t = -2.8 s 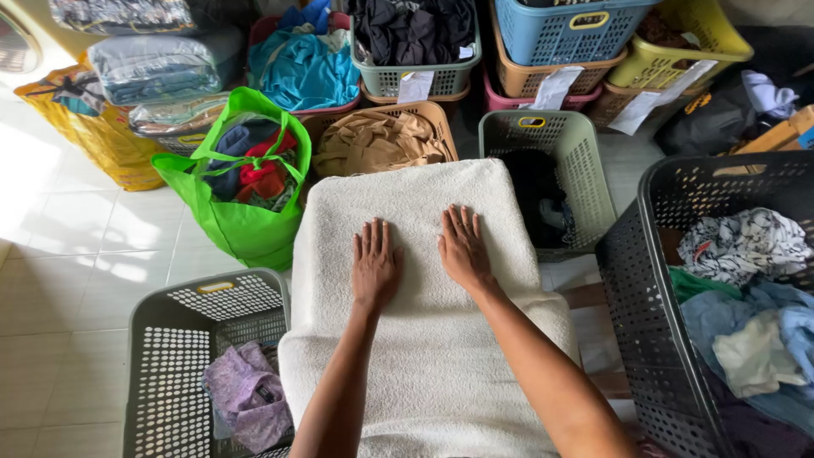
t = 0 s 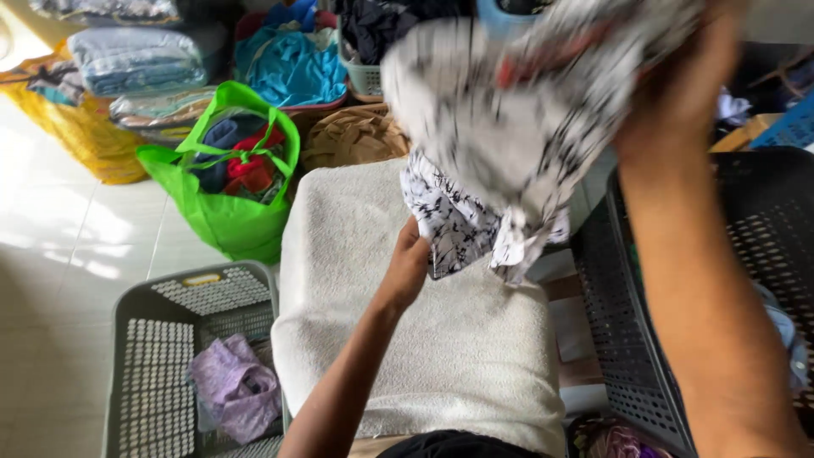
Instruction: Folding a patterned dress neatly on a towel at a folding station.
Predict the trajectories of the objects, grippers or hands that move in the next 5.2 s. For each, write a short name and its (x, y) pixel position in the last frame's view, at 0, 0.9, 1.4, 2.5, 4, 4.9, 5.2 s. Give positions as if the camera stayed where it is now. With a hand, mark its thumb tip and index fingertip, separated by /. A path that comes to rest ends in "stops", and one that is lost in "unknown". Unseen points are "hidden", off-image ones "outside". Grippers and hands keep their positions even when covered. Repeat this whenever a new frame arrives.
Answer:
black, white and red patterned dress: (509, 134) (416, 260) (426, 251) (437, 246) (427, 284) (427, 270) (428, 271)
left hand: (442, 226)/(430, 212) (316, 255)/(316, 251) (356, 248)/(345, 240) (390, 202)/(404, 205) (359, 279)/(353, 269) (350, 270)/(337, 262) (359, 263)/(358, 261)
right hand: (688, 1)/(647, 1) (484, 215)/(468, 209) unknown

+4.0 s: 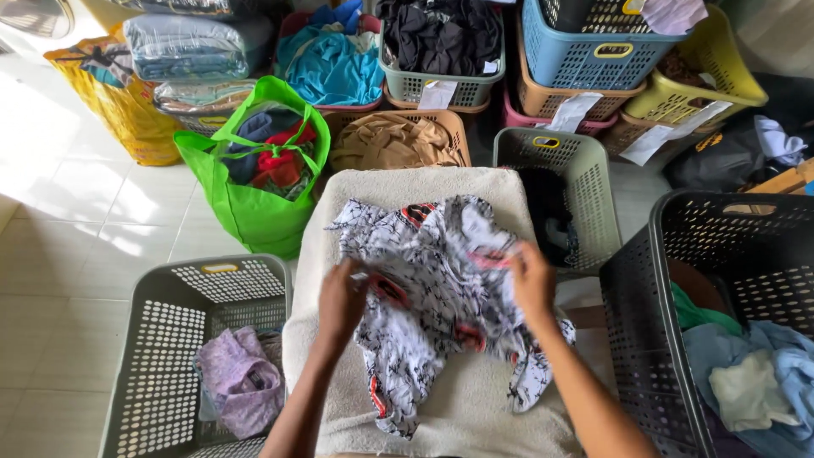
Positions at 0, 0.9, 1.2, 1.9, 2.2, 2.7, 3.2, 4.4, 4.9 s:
left hand: (370, 279)/(365, 269) (362, 270)/(350, 262) (371, 264)/(370, 262) (374, 262)/(377, 249) (402, 281)/(405, 278) (415, 276)/(417, 280) (435, 268)/(417, 257) (448, 288)/(420, 286) (445, 287)/(417, 284)
right hand: (514, 256)/(513, 246) (434, 274)/(437, 249) (448, 254)/(444, 258) (459, 254)/(453, 261) (459, 251)/(450, 259) (439, 282)/(441, 270) (456, 251)/(451, 254) (451, 288)/(448, 282) (459, 289)/(454, 284)

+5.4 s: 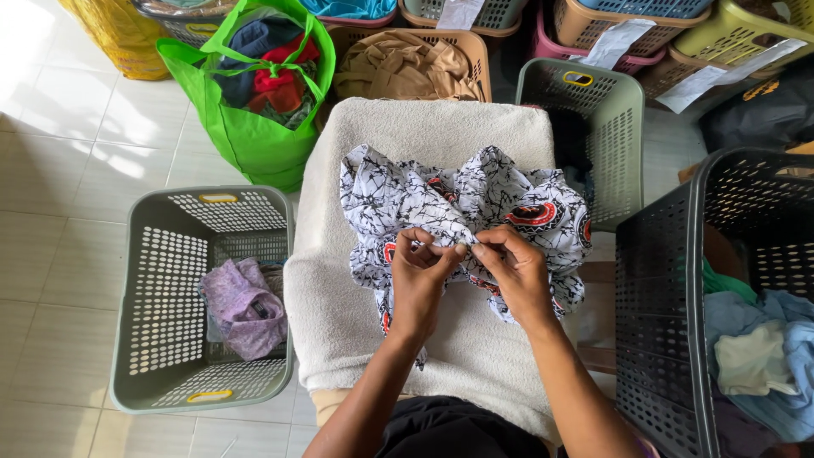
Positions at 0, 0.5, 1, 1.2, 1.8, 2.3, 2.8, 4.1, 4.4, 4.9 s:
left hand: (465, 247)/(432, 238) (468, 251)/(435, 237) (469, 253)/(453, 223) (468, 255)/(458, 218) (466, 240)/(473, 224) (463, 248)/(461, 241) (460, 249)/(455, 244) (452, 253)/(455, 254) (454, 256)/(457, 257) (463, 266)/(462, 257)
right hand: (474, 248)/(471, 242) (477, 251)/(472, 246) (474, 252)/(474, 242) (474, 252)/(475, 243) (476, 245)/(478, 241) (479, 248)/(471, 239) (479, 244)/(486, 237) (471, 260)/(472, 258) (473, 261)/(472, 259) (475, 261)/(475, 249)

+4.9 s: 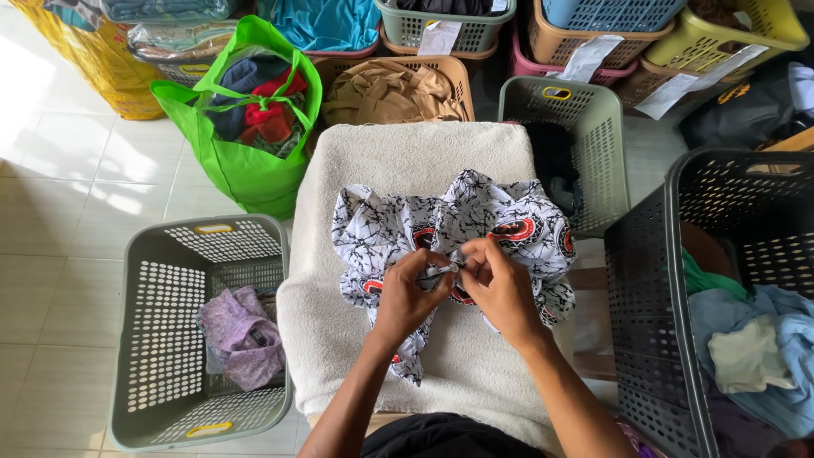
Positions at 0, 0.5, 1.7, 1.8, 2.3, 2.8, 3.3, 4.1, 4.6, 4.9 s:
left hand: (450, 277)/(449, 268) (453, 279)/(455, 281) (444, 261)/(449, 263) (439, 259)/(444, 262) (445, 275)/(448, 268) (444, 264)/(449, 273) (443, 265)/(444, 267) (444, 265)/(445, 273) (447, 270)/(447, 277) (437, 259)/(441, 257)
right hand: (462, 271)/(460, 260) (466, 275)/(465, 274) (459, 281)/(452, 271) (461, 279)/(455, 270) (464, 282)/(457, 278) (468, 273)/(462, 267) (469, 276)/(462, 271) (466, 280)/(459, 280) stops

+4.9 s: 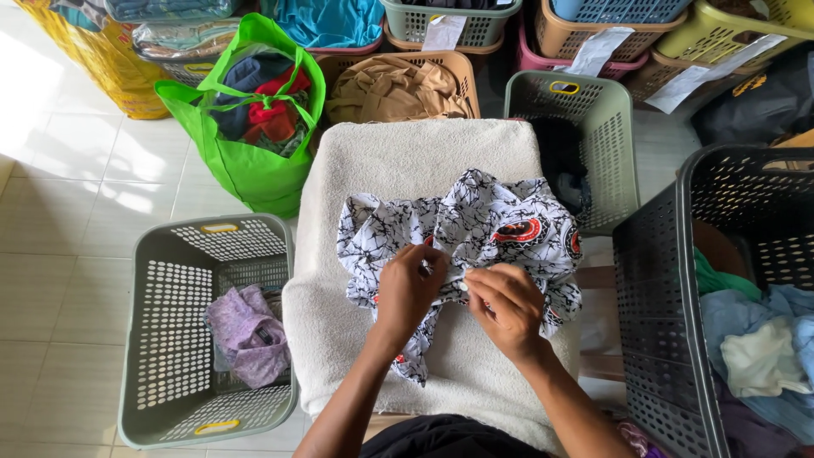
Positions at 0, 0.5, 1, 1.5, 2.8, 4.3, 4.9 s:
left hand: (440, 260)/(444, 257) (454, 266)/(459, 268) (451, 264)/(456, 269) (455, 282)/(453, 277) (445, 271)/(443, 254) (394, 222)/(399, 212) (464, 231)/(464, 229)
right hand: (474, 282)/(468, 283) (470, 272)/(467, 266) (463, 279)/(459, 275) (459, 282)/(457, 276) (452, 257)/(454, 251) (514, 223)/(504, 221) (516, 237)/(499, 212)

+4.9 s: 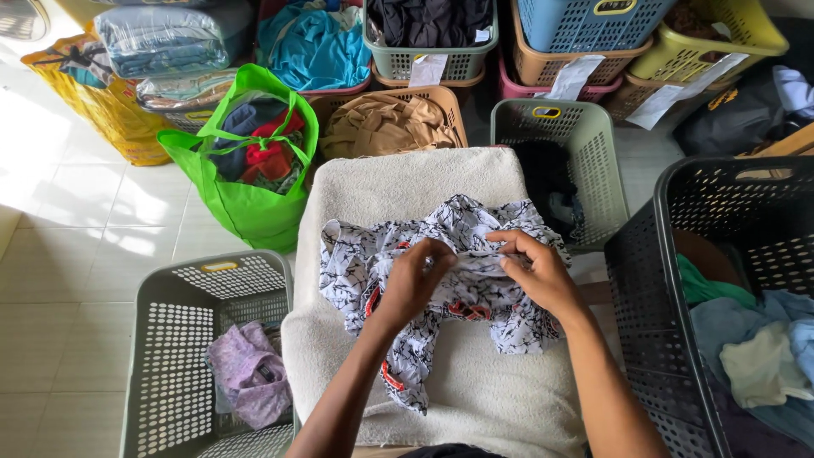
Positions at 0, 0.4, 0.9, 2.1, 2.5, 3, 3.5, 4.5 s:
left hand: (451, 260)/(451, 259) (443, 257)/(442, 249) (437, 259)/(437, 249) (448, 284)/(451, 280) (452, 290)/(458, 294) (452, 293)/(456, 299) (448, 289)/(452, 289) (474, 277)/(467, 274)
right hand: (500, 263)/(482, 241) (521, 256)/(509, 248) (511, 271)/(500, 264) (477, 285)/(476, 271) (466, 290)/(464, 282) (465, 297)/(464, 294) (475, 305)/(477, 300) (480, 257)/(480, 252)

